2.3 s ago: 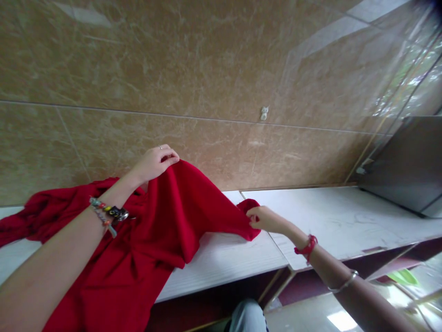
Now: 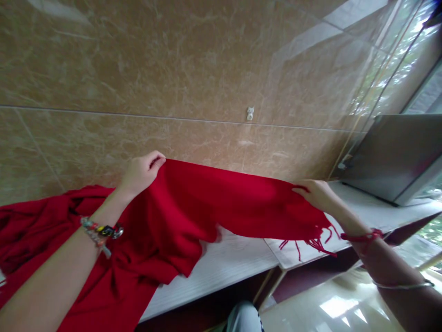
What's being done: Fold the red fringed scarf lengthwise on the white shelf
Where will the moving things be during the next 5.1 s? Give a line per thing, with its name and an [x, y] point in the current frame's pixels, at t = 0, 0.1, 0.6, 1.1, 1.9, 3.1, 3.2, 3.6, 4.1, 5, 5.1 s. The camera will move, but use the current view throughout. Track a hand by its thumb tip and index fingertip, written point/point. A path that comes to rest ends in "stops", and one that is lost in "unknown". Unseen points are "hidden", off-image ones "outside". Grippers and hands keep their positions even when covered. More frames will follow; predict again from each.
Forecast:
red fringed scarf: [176, 212] [176, 213] [180, 212] [176, 212] [202, 237] [213, 238] [212, 238] [213, 237] [196, 245] [171, 254] [167, 256]
left hand: [164, 162]/[166, 164] [158, 158]/[159, 162] [155, 164]/[154, 168] [149, 166]/[147, 169] [205, 192]/[206, 189] [249, 218]/[245, 207] [250, 219]/[245, 208] [246, 224]/[242, 213] [241, 228]/[238, 215] [106, 266]/[121, 252] [96, 261]/[107, 250]

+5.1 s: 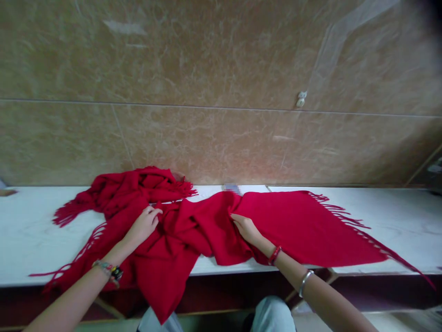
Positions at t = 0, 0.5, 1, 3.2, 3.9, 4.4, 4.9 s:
red fringed scarf: [207, 231] [197, 237] [189, 232] [177, 240] [171, 237] [189, 245] [204, 232]
red fringed scarf: [128, 187] [128, 187] [122, 191] [103, 187] stops
left hand: [157, 221]/[162, 215] [136, 211]/[146, 203] [127, 211]/[120, 194] unknown
right hand: [235, 222]/[227, 218] [196, 225]/[195, 208] [151, 191]/[164, 173] [219, 233]/[219, 214] [235, 235]/[237, 220] [260, 220]/[259, 209] [273, 196]/[270, 192]

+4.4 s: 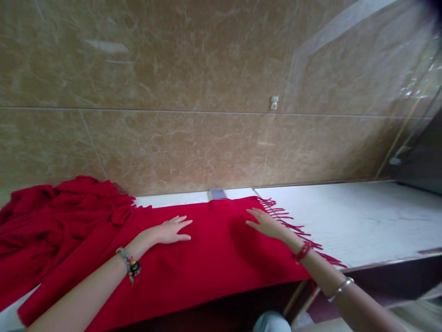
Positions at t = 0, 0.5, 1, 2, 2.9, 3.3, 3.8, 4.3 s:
red fringed scarf: [169, 260] [188, 243] [189, 250] [191, 250] [194, 242] [195, 243] [179, 259] [176, 254]
left hand: [189, 240]/[191, 221] [198, 217]/[195, 207] [198, 216]/[195, 206] [202, 212]/[199, 203] unknown
right hand: [247, 222]/[246, 211] [260, 196]/[257, 193] [248, 220]/[245, 210] [283, 227]/[275, 216] [267, 194]/[263, 192] [242, 200]/[239, 193] [243, 202]/[241, 197] [233, 210]/[231, 199]

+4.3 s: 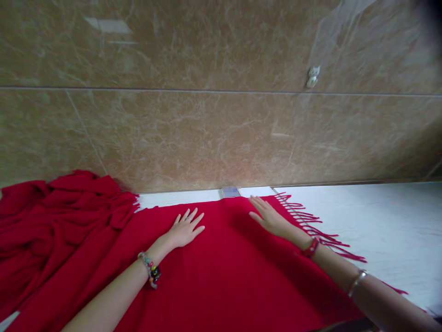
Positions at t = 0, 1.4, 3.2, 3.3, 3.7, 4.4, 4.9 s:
red fringed scarf: [183, 267] [185, 263] [172, 277] [173, 280] [177, 268] [188, 247] [189, 246]
left hand: [200, 223]/[200, 211] [171, 212]/[168, 210] [89, 323]/[102, 317] [122, 294]/[128, 286] [217, 250]/[212, 231] [233, 236]/[226, 219] [235, 240]/[226, 220]
right hand: [252, 215]/[249, 201] [267, 199]/[264, 196] [362, 258]/[350, 265] [359, 250]/[342, 256] [265, 233]/[260, 219] [253, 232]/[248, 214] [297, 219]/[291, 210]

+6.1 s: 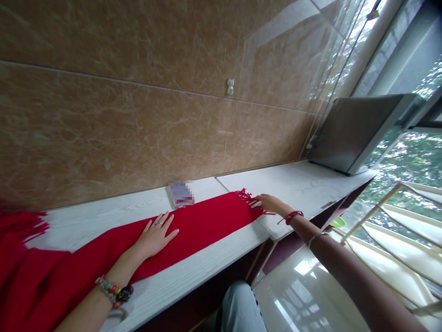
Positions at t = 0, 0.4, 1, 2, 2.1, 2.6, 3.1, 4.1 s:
red fringed scarf: [135, 249] [134, 249] [133, 248] [136, 249] [135, 250] [136, 250] [131, 254] [128, 255]

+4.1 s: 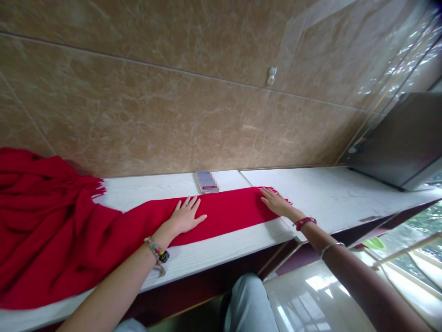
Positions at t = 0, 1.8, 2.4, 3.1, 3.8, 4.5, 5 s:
red fringed scarf: [162, 223] [168, 222] [162, 222] [155, 225] [138, 234] [141, 231] [144, 229]

